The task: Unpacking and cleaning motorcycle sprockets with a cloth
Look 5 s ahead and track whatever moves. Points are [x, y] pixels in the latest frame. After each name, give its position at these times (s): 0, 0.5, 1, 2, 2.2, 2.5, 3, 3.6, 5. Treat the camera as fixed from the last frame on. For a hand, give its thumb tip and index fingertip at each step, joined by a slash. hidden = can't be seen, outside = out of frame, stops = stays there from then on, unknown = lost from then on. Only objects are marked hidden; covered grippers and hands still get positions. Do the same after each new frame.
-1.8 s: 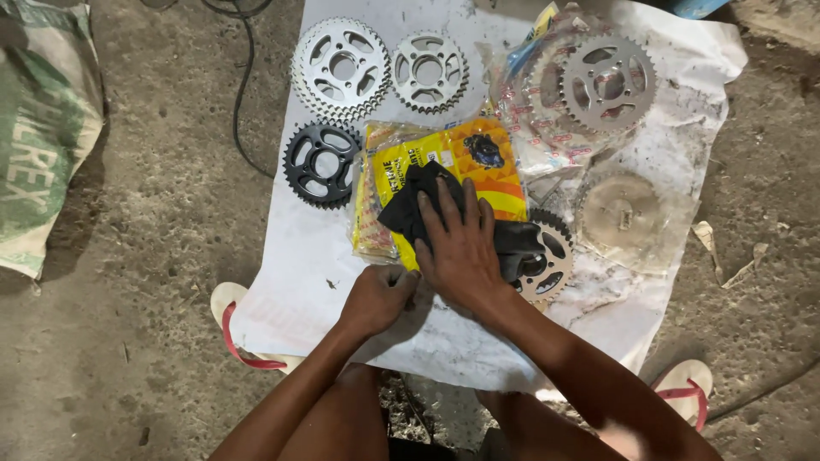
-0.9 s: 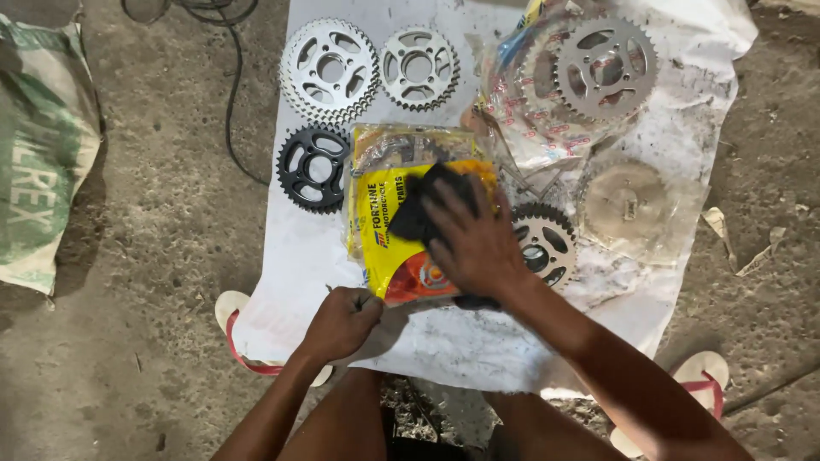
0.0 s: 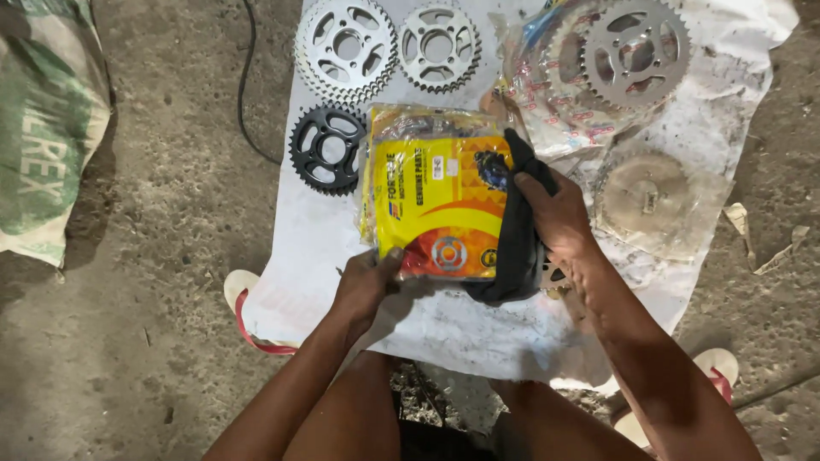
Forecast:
black cloth: [518, 224] [491, 293] [536, 220] [505, 275] [537, 274] [527, 240] [528, 194] [408, 218] [488, 238]
black sprocket in yellow and blue Fortune packet: [442, 209] [448, 202] [445, 200] [446, 203] [445, 222] [443, 213] [447, 172] [446, 173] [446, 225]
left hand: [401, 249]/[404, 264] [414, 224]/[414, 243] [401, 233]/[402, 249] [394, 248]/[391, 273] [390, 259]/[377, 297] [383, 188]/[388, 218] [410, 191]/[410, 182] [400, 266]/[400, 246] [394, 264]/[396, 248]
right hand: [514, 175]/[515, 176] [482, 274]/[487, 271] [534, 213]/[542, 203] [490, 264]/[499, 273] [516, 270]/[529, 281] [550, 191]/[543, 199] [558, 154]/[555, 145] [401, 261]/[390, 220] [487, 226]/[514, 192]

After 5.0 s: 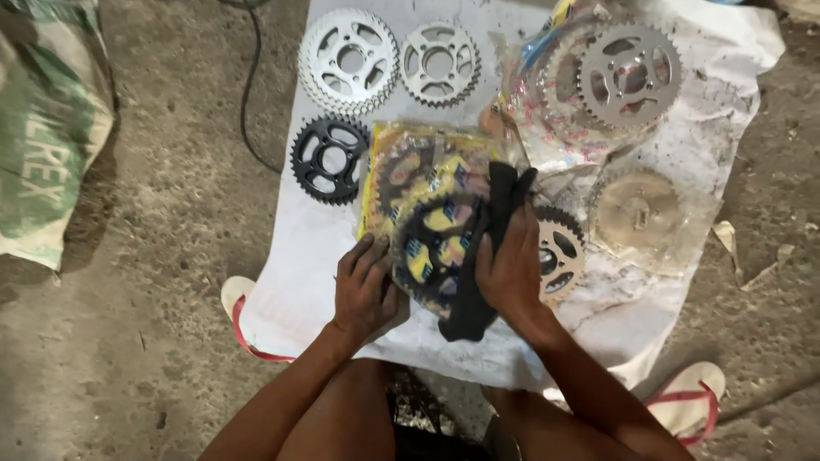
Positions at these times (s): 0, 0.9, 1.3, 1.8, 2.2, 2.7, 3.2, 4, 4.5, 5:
black cloth: [487, 250] [480, 308] [517, 314] [684, 284] [666, 275] [649, 256] [579, 256] [579, 260] [582, 264] [589, 260]
black sprocket in yellow and blue Fortune packet: [446, 237] [459, 246] [515, 249] [727, 222] [691, 219] stops
silver sprocket: [629, 76] [629, 76] [629, 76] [629, 76] [629, 76] [629, 76] [629, 76] [629, 76] [629, 76] [649, 80]
left hand: [394, 273]/[397, 258] [418, 295]/[411, 291] [461, 294]/[457, 290] [452, 279]/[458, 270] [451, 279]/[453, 269] [476, 263]/[488, 248] [466, 271]/[481, 238] [477, 278]/[487, 239] [486, 270]/[493, 239] [523, 220]/[530, 186]
right hand: [486, 238]/[513, 206] [508, 273]/[513, 269] [560, 273]/[560, 264] [755, 276]/[753, 259] [744, 270]/[745, 265] [651, 245]/[650, 232] [580, 261]/[590, 263] [597, 250]/[619, 233] [590, 232]/[599, 218] [623, 141]/[659, 116]

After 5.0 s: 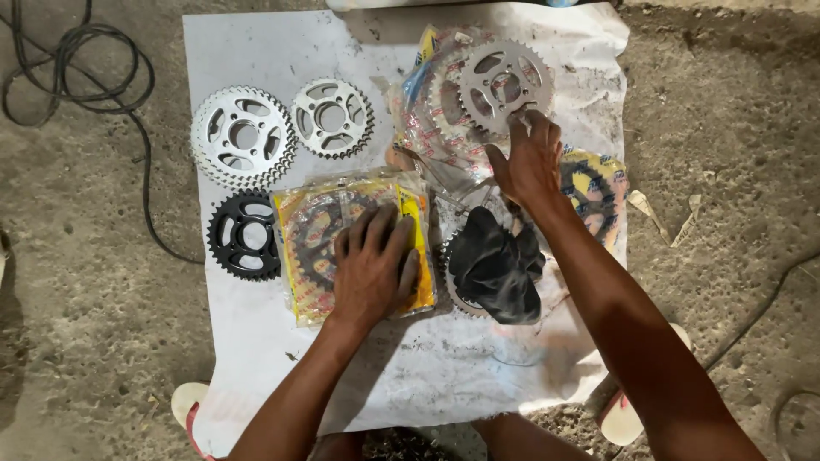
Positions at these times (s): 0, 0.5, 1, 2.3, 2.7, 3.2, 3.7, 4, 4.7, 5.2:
black cloth: [497, 266] [497, 266] [497, 266] [462, 263] [447, 264] [376, 292] [389, 279] [395, 289] [359, 297] [366, 314]
silver sprocket: [506, 87] [499, 134] [501, 175] [347, 255] [350, 255] [335, 250] [301, 267] [294, 273] [296, 263] [325, 267]
left hand: [417, 251]/[412, 219] [414, 250]/[409, 218] [410, 251]/[406, 223] [335, 265]/[363, 250] [341, 275]/[359, 253] [343, 284]/[367, 268] [309, 277]/[328, 274] [271, 275]/[314, 286] [279, 284]/[309, 275] [338, 290]/[326, 255]
right hand: [488, 151]/[510, 121] [484, 180]/[502, 171] [533, 134]/[528, 179] [463, 280]/[468, 246] [487, 258]/[479, 224] [376, 295]/[372, 247] [402, 256]/[397, 236] [409, 266]/[406, 254] [354, 300]/[336, 273] [374, 308]/[357, 285]

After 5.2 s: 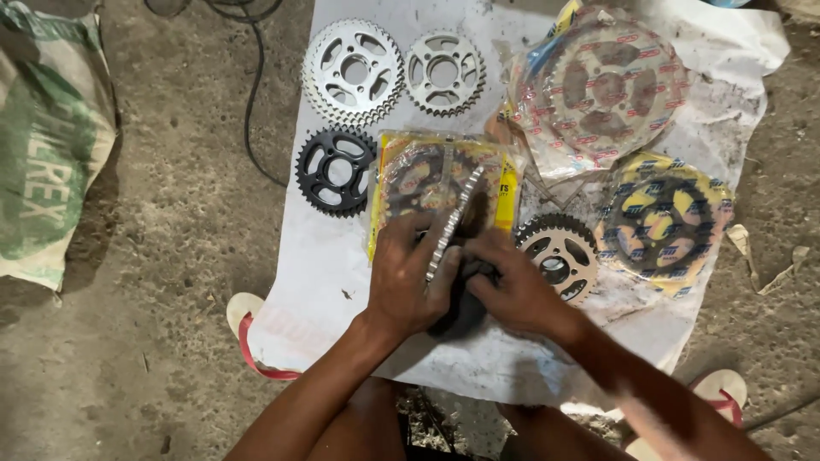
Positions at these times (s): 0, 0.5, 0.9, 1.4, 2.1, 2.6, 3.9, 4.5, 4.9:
black cloth: [464, 282] [473, 287] [480, 253] [496, 257] [526, 213] [496, 214] [489, 217] [495, 242] [513, 255]
silver sprocket: [455, 224] [448, 211] [466, 219] [486, 225] [478, 222] [473, 218] [458, 210] [470, 216] [486, 227]
left hand: [460, 250]/[455, 213] [451, 232]/[449, 212] [477, 246]/[463, 226] [498, 256]/[480, 223] [488, 246]/[479, 213] [475, 259]/[477, 240] [465, 238]/[454, 219] [478, 244]/[465, 216] [494, 253]/[484, 217]
right hand: [470, 278]/[461, 251] [486, 251]/[477, 232] [492, 245]/[480, 208] [513, 235]/[490, 206] [532, 240]/[530, 205] [486, 235]/[486, 214] [483, 240]/[475, 194] [501, 240]/[481, 208] [529, 236]/[512, 214]

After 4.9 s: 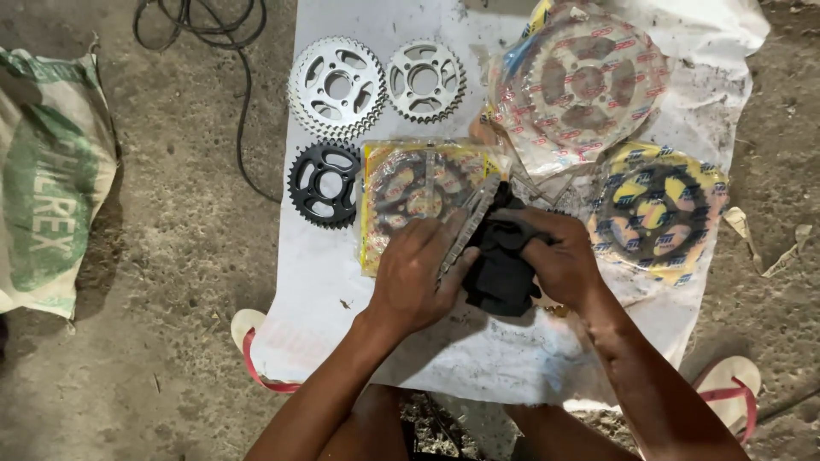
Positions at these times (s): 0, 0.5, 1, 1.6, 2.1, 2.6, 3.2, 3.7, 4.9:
black cloth: [502, 254] [504, 227] [472, 241] [466, 253] [453, 239] [467, 249] [459, 259] [455, 276] [454, 281]
silver sprocket: [468, 228] [443, 210] [430, 213] [425, 212] [419, 210] [445, 217] [445, 214] [446, 224] [447, 225]
left hand: [477, 253]/[465, 217] [447, 230]/[446, 228] [433, 223]/[434, 232] [389, 183]/[400, 245] [377, 214]/[401, 267] [422, 235]/[448, 242] [421, 232]/[445, 223] [435, 244]/[447, 207] [442, 245]/[451, 204]
right hand: [517, 233]/[498, 213] [531, 223]/[519, 197] [481, 240]/[466, 226] [473, 257]/[460, 248] [458, 244]/[444, 230] [473, 241]/[469, 246] [456, 280]/[456, 272] [447, 296]/[464, 297] [469, 299]/[457, 297]

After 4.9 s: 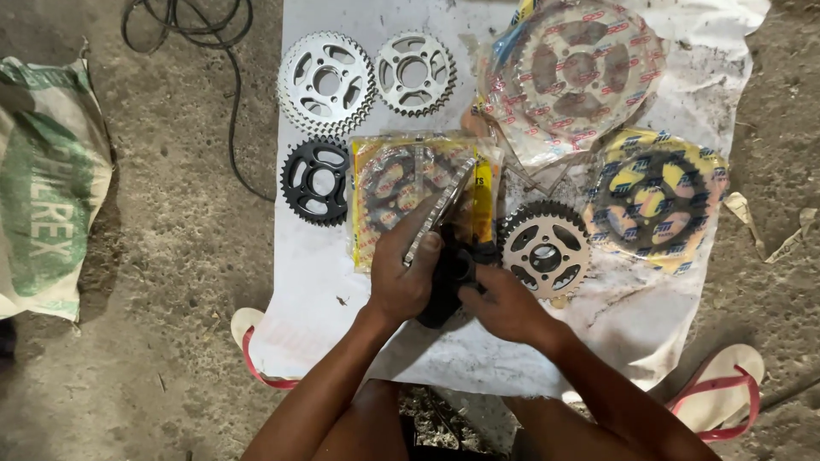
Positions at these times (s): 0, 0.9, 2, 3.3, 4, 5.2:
black cloth: [454, 271] [465, 217] [518, 214] [589, 169] [441, 224] [499, 234]
silver sprocket: [442, 213] [440, 199] [454, 234] [434, 229] [419, 255] [445, 205]
left hand: [436, 233]/[446, 192] [410, 234]/[436, 184] [488, 292]/[491, 246] [386, 228]/[399, 261] [381, 220]/[419, 270] [458, 226]/[446, 221]
right hand: [469, 289]/[457, 288] [461, 264]/[455, 246] [511, 211]/[515, 242] [645, 180]/[645, 155] [422, 292]/[409, 253] [531, 225]/[516, 218]

